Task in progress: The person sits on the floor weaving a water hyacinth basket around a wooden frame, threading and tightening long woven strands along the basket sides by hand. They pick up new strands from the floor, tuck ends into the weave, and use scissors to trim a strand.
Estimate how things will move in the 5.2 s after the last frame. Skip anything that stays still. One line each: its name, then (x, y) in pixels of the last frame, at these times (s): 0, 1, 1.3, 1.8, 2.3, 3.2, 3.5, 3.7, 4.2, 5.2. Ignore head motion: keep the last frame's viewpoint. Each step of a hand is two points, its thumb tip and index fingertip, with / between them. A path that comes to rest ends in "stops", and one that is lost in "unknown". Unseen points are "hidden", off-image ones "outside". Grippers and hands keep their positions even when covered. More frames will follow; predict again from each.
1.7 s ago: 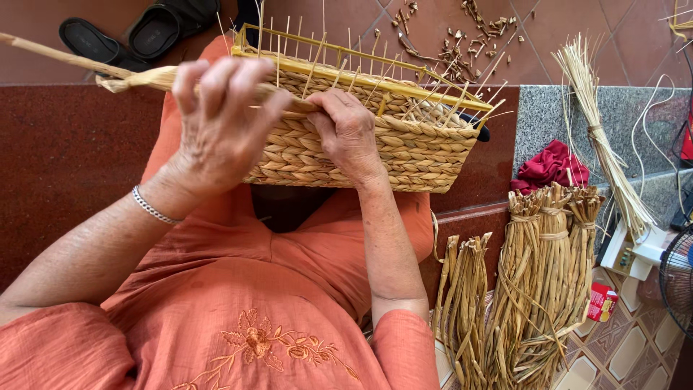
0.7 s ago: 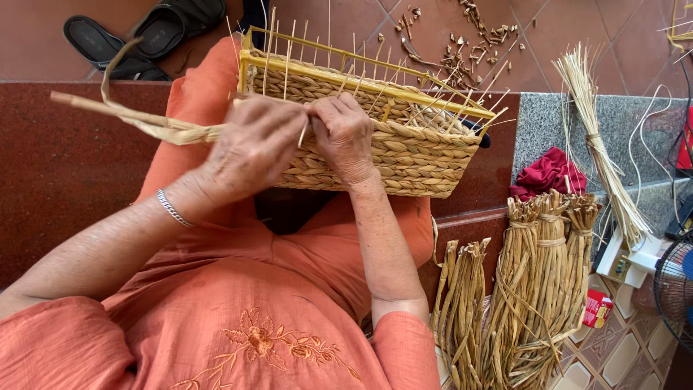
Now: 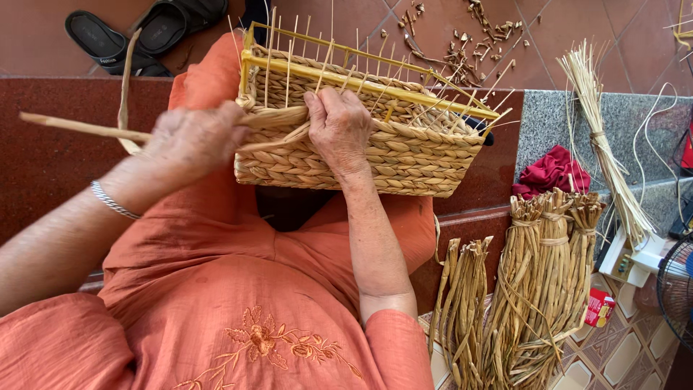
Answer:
stiff round water hyacinth strand: (146, 138) (150, 131) (211, 51) (233, 48) (174, 68) (160, 110) (154, 107) (175, 95) (156, 103) (220, 188)
long flat water hyacinth strand: (135, 149) (194, 106) (138, 101) (177, 123) (150, 118) (160, 116) (120, 130) (70, 76) (255, 32) (173, 120)
left hand: (236, 131)/(219, 129) (217, 126)/(216, 123) (236, 94)/(250, 94) (280, 98)/(274, 99) (260, 120)/(262, 94) (241, 151)/(227, 134) (215, 139)/(198, 136) (200, 94)/(176, 94) (279, 70)/(275, 72) (255, 122)/(235, 122)
right hand: (306, 93)/(318, 106) (307, 105)/(298, 90) (306, 107)/(300, 92) (303, 107)/(298, 98) (288, 113)/(285, 109) (288, 87)/(287, 86) (291, 119)/(277, 100) (279, 114)/(275, 100) (293, 100)/(292, 90) (283, 100)/(289, 107)

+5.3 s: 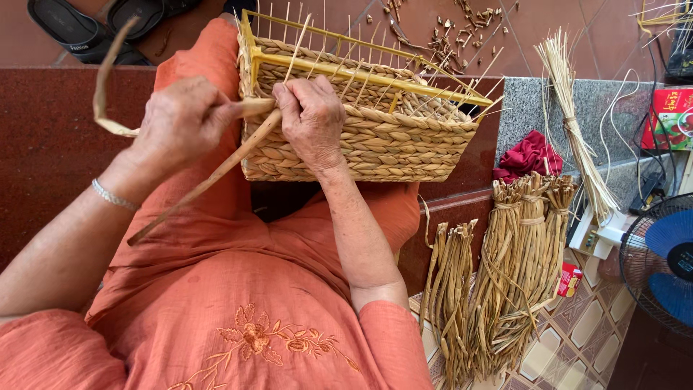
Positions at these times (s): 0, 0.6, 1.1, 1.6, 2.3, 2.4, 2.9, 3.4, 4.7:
stiff round water hyacinth strand: (206, 182) (170, 136) (259, 7) (304, 37) (228, 59) (231, 67) (160, 58) (145, 11) (153, 95)
long flat water hyacinth strand: (139, 132) (158, 104) (167, 111) (164, 112) (136, 114) (136, 114) (136, 114) (136, 114) (99, 37)
left hand: (240, 108)/(220, 109) (250, 114)/(251, 95) (266, 62)/(277, 49) (261, 44)/(263, 34) (202, 46)/(212, 50) (222, 62)/(221, 58) (154, 20)/(201, 45) (235, 66)/(229, 61) (233, 70)/(194, 47)
right hand: (276, 85)/(282, 92) (273, 85)/(269, 71) (273, 75)/(278, 57) (255, 90)/(270, 76) (427, 156)/(464, 154) (427, 156)/(464, 154) (426, 156)/(464, 155) (344, 125)/(343, 117) (257, 87)/(272, 79)

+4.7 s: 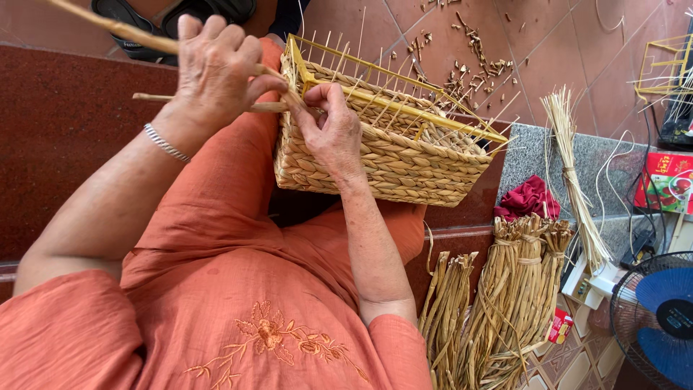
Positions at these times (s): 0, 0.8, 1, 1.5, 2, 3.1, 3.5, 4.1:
woven basket with yellow frame: (384, 141) (383, 110) (412, 117) (376, 192) (379, 193) (387, 200) (381, 189) (387, 196)
stiff round water hyacinth strand: (206, 102) (369, 91) (486, 151) (402, 274) (383, 269) (381, 276) (377, 272) (391, 236)
long flat water hyacinth strand: (168, 46) outside outside (379, 145) (372, 174) (352, 195) (332, 205) (351, 220)
left hand: (278, 89)/(249, 65) (311, 88)/(298, 37) (339, 113)/(331, 44) (307, 203)/(307, 140) (357, 243)/(373, 232) (407, 223)/(419, 219) (378, 225)/(386, 225) (407, 244)/(422, 238)
right hand: (298, 107)/(313, 101) (480, 99)/(509, 110) (531, 141)/(556, 142) (451, 236)/(462, 225) (445, 237)/(451, 240) (438, 243)/(446, 236) (453, 226)/(453, 227) (446, 238)/(452, 230)

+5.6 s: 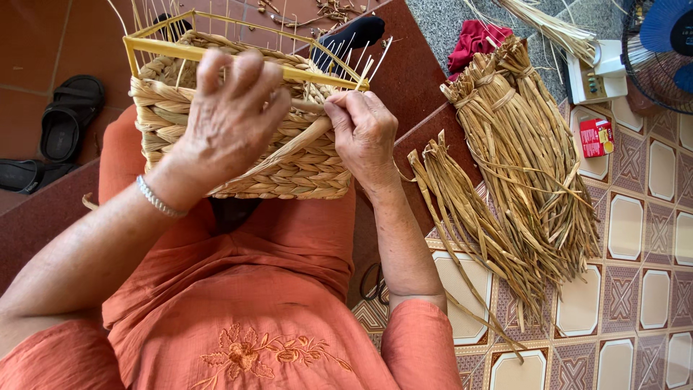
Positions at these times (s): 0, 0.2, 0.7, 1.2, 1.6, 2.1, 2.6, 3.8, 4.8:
stiff round water hyacinth strand: (301, 105) (282, 124) (270, 111) (272, 102) (240, 90) (233, 88) (245, 92) (225, 97) (247, 106)
long flat water hyacinth strand: (254, 171) (250, 177) (240, 181) (240, 181) (235, 180) (239, 173) (133, 139) (284, 163) (310, 96)
left hand: (276, 103)/(269, 103) (268, 129)/(255, 127) (228, 119)/(201, 115) (205, 115)/(187, 107) (208, 100)/(187, 82) (237, 190)/(232, 166) (24, 133)/(28, 113) (287, 50)/(290, 47) (266, 61)/(258, 53)
right hand: (325, 101)/(328, 102) (323, 94)/(327, 100) (356, 111)/(364, 101) (355, 113)/(360, 102) (321, 116)/(321, 107) (319, 105)/(313, 90) (307, 121)/(310, 108) (274, 143)/(304, 112) (324, 130)/(331, 108)

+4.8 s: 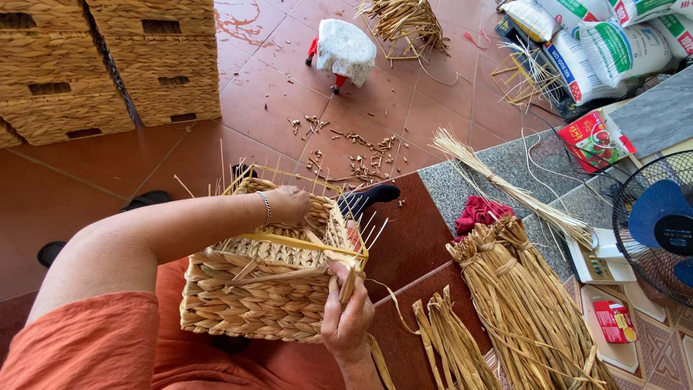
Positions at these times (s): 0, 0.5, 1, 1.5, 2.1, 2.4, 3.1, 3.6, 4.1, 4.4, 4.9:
stiff round water hyacinth strand: (281, 276) (281, 276) (281, 276) (281, 276) (281, 276) (281, 276) (281, 276) (281, 276) (281, 276) (274, 299) (273, 296)
long flat water hyacinth strand: (330, 255) (318, 231) (291, 219) (313, 255) (307, 254) (306, 262) (286, 280) (290, 276) (272, 269) (287, 269) (284, 275)
left hand: (303, 220)/(298, 213) (294, 192)/(288, 182) (253, 172)/(244, 159) (334, 257)/(332, 264) (312, 250)/(310, 257) (301, 252)/(295, 255) (273, 284)/(269, 274) (269, 273)/(288, 254) (259, 292)/(267, 280) (267, 271)/(287, 239) (269, 275)/(290, 251)
right hand: (336, 287)/(344, 271) (332, 284)/(334, 285) (324, 265)/(334, 262) (328, 258)/(333, 251) (325, 266)/(325, 258) (337, 278)/(339, 269) (321, 299)/(318, 287) (319, 314)/(317, 307) (313, 307)/(311, 301) (311, 299)/(310, 290) (303, 301)/(302, 293)

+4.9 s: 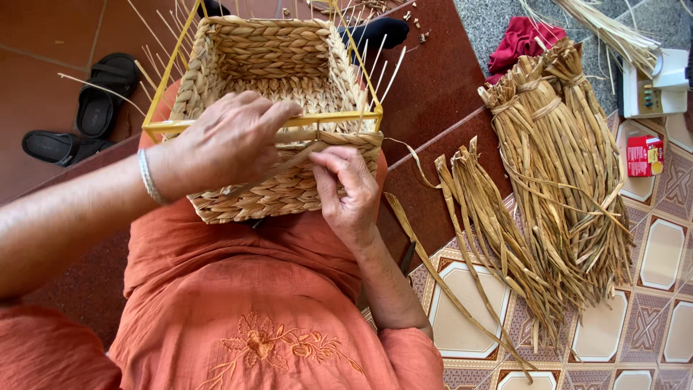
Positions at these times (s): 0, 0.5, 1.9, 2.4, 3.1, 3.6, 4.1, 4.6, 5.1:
woven basket with yellow frame: (273, 119) (273, 120) (271, 114) (272, 112) (269, 112) (270, 113) (273, 112) (269, 107) (268, 102)
stiff round water hyacinth strand: (279, 168) (281, 169) (281, 169) (289, 160) (297, 143) (304, 131) (339, 88) (335, 112) (339, 106)
long flat water hyacinth strand: (290, 136) (296, 132) (342, 230) (399, 219) (397, 209) (395, 214) (375, 246) (371, 242) (357, 240)
left hand: (272, 139)/(291, 106) (264, 143)/(288, 105) (281, 304)/(290, 270) (294, 193)/(298, 162) (280, 158)/(282, 143) (299, 126)/(286, 121) (308, 138)/(338, 96) (340, 117)/(351, 92) (335, 107)/(338, 99)
right hand: (318, 165)/(315, 156) (311, 178)/(306, 170) (347, 173)/(334, 167) (384, 154)/(391, 154) (378, 148)/(395, 161) (370, 167)/(384, 178) (322, 158)/(332, 129) (347, 122)/(358, 122) (341, 118)/(346, 115)

